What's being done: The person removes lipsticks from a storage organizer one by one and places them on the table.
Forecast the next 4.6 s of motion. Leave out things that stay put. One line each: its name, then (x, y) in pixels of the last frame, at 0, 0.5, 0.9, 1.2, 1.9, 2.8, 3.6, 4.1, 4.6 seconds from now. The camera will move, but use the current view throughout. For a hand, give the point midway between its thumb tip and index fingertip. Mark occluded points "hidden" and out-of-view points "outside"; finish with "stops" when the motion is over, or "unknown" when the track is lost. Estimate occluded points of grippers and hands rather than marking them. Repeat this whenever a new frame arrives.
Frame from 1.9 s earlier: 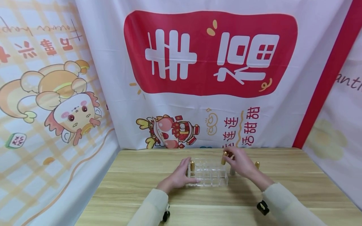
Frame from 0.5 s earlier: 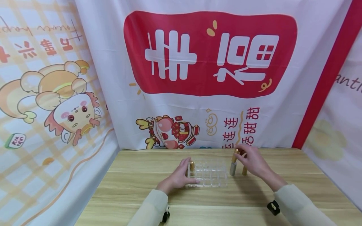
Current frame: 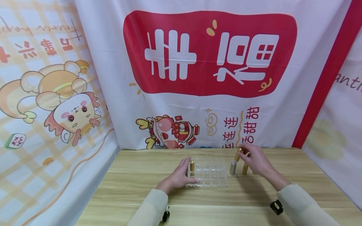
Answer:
gold bullet-shaped lipstick: (238, 155) (242, 155) (245, 155) (247, 155) (253, 155) (264, 155) (267, 162) (265, 166) (265, 166)
right hand: (234, 151) (238, 151) (241, 151) (243, 151) (249, 151) (259, 151) (262, 159) (262, 163) (262, 164)

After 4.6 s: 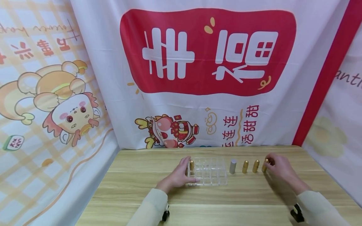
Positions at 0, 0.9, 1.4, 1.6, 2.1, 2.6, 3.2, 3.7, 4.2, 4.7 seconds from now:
right hand: (261, 162) (262, 162) (264, 159) (263, 158) (258, 155) (252, 154) (247, 155) (242, 156) (237, 155) (231, 155)

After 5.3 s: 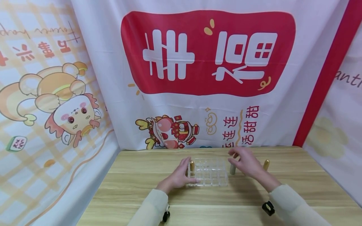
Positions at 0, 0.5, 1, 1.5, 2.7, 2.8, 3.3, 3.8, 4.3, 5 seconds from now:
right hand: (225, 157) (220, 158) (215, 158) (209, 158) (197, 161) (196, 161) (193, 162) (189, 163) stops

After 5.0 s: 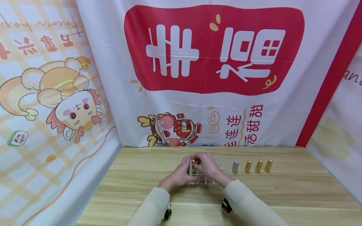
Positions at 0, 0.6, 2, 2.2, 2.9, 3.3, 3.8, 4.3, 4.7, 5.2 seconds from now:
gold bullet-shaped lipstick: (194, 164) (194, 164) (198, 162) (199, 162) (204, 162) (208, 162) (212, 161) (215, 161) (218, 162) (220, 161)
right hand: (189, 163) (189, 162) (194, 160) (195, 160) (200, 160) (203, 160) (207, 160) (210, 160) (213, 160) (216, 159)

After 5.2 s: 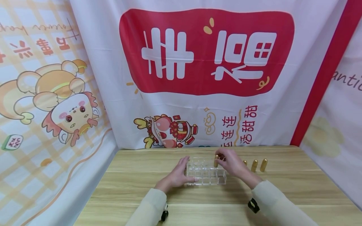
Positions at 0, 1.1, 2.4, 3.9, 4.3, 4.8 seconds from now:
gold bullet-shaped lipstick: (216, 161) (222, 158) (228, 156) (237, 154) (241, 154) (244, 154)
right hand: (212, 159) (217, 156) (224, 153) (233, 150) (236, 150) (239, 150)

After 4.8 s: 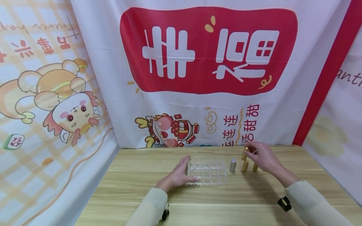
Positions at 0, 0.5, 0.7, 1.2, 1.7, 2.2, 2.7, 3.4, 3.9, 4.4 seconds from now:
gold bullet-shaped lipstick: (245, 154) (249, 155) (250, 154) (253, 153) (257, 153) (261, 153) (266, 154) (272, 153) (277, 156) (277, 162)
right hand: (240, 150) (245, 150) (246, 150) (249, 150) (253, 150) (257, 150) (262, 150) (269, 150) (273, 153) (273, 159)

